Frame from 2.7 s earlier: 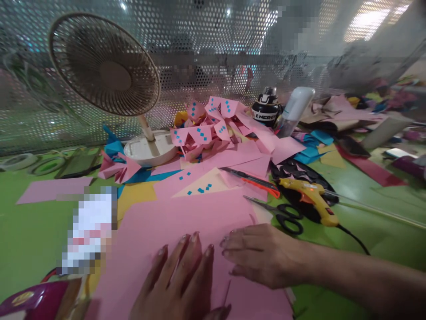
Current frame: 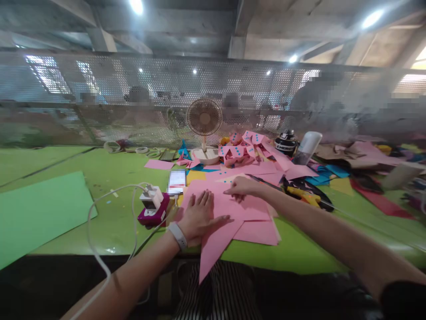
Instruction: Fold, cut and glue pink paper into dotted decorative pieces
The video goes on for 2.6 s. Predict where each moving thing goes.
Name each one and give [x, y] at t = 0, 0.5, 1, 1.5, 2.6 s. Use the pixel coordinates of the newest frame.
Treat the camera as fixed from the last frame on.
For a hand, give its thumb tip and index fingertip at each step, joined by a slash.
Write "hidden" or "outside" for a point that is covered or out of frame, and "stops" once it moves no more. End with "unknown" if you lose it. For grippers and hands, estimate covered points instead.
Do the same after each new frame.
left hand: [227, 219]/[214, 194] [226, 219]/[215, 194] [228, 219]/[215, 195] [236, 199]/[225, 204] [213, 190]/[203, 200]
right hand: [224, 195]/[233, 198] [240, 202]/[252, 201] [251, 195]/[263, 199] [242, 202]/[251, 202] [242, 209]/[247, 203]

